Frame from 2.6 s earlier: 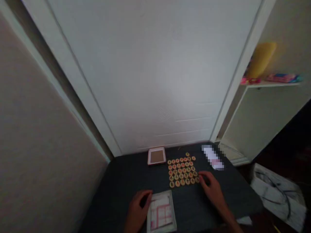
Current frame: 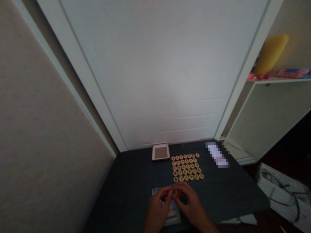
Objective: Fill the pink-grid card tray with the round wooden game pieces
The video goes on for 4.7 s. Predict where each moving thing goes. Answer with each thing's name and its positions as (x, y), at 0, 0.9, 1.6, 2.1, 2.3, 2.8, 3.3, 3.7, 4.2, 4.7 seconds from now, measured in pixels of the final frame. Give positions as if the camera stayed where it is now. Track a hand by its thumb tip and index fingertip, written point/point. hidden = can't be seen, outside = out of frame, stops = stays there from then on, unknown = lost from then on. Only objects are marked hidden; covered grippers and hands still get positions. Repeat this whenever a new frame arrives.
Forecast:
round wooden game piece with dark character: (175, 192) (156, 191) (157, 193) (157, 193) stops
left hand: (174, 193)/(176, 191) (153, 207)/(155, 191) (152, 206)/(157, 193) (154, 205)/(158, 195) (154, 205)/(158, 194) (158, 195)/(160, 186) (158, 194)/(160, 186) (161, 192)/(162, 185) stops
right hand: (174, 196)/(171, 191) (157, 192)/(157, 194) (163, 198)/(158, 197) (161, 194)/(158, 194) (163, 194)/(159, 193) (204, 182)/(202, 178) (204, 185)/(202, 182) (204, 185)/(202, 181) (203, 166)/(202, 165) (200, 163)/(200, 163)

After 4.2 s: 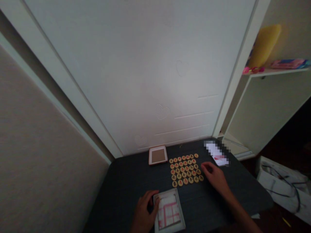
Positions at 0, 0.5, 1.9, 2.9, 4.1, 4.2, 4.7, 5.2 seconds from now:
round wooden game piece with dark character: (196, 166) (197, 166) (180, 194) (169, 198) (159, 214) (159, 212) stops
left hand: (159, 200)/(159, 194) (159, 199)/(159, 195) (156, 199)/(157, 195) (153, 204)/(155, 200) (151, 213)/(157, 203) (151, 213)/(157, 203) (152, 212)/(157, 203) (154, 212)/(157, 203)
right hand: (202, 168)/(201, 167) (199, 164)/(199, 165) (180, 196)/(178, 194) (172, 205)/(168, 201) (161, 217)/(159, 217) (163, 216)/(159, 216) (162, 215)/(159, 215) (161, 216)/(161, 215)

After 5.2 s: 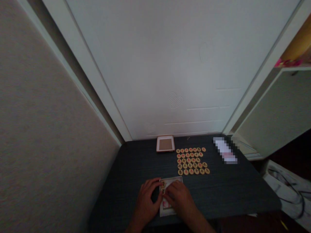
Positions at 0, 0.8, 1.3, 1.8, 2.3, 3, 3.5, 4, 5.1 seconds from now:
right hand: (166, 197)/(166, 196) (175, 191)/(172, 191) (190, 199)/(184, 196) (188, 201)/(182, 196) (188, 202)/(182, 195) (188, 201)/(183, 195) (189, 201)/(183, 197) (189, 202)/(184, 197) (178, 151)/(178, 149)

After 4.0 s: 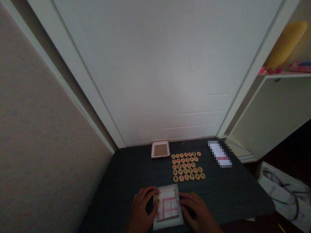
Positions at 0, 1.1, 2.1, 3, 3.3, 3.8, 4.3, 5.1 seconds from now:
round wooden game piece with dark character: (173, 156) (173, 156) (180, 172) (179, 195) (180, 196) (180, 194) (168, 195) (165, 196)
right hand: (184, 212)/(179, 206) (173, 156)/(173, 154) (181, 176)/(178, 169) (181, 202)/(176, 193) (181, 203)/(177, 194) (183, 200)/(179, 191) (171, 203)/(166, 195) (170, 200)/(165, 197)

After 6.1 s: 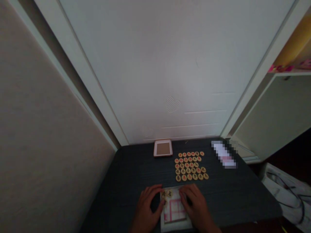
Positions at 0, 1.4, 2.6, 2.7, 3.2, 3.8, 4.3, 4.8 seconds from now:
left hand: (163, 200)/(164, 191) (164, 196)/(165, 191) (162, 202)/(165, 195) (162, 201)/(165, 194) (164, 201)/(165, 194) (163, 200)/(164, 193) (161, 196)/(162, 192) (170, 195)/(173, 193)
right hand: (182, 195)/(178, 193) (185, 195)/(183, 198) (174, 200)/(171, 199) (174, 200)/(170, 198) (176, 201)/(171, 198) (185, 199)/(179, 195) (188, 199)/(183, 197) (187, 198)/(184, 198)

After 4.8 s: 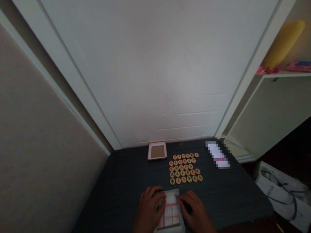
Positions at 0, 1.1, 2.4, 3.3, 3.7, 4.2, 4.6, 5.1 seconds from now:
left hand: (163, 200)/(167, 198) (155, 206)/(158, 196) (156, 200)/(156, 194) (159, 184)/(161, 185) (170, 177)/(172, 177) (180, 168)/(180, 169) (189, 161)/(189, 161) (192, 152)/(191, 153)
right hand: (181, 202)/(177, 202) (173, 206)/(169, 203) (187, 198)/(184, 197) (187, 198)/(183, 198) (187, 197)/(184, 197) (194, 193)/(191, 193) (208, 183)/(206, 183) (210, 183)/(207, 182)

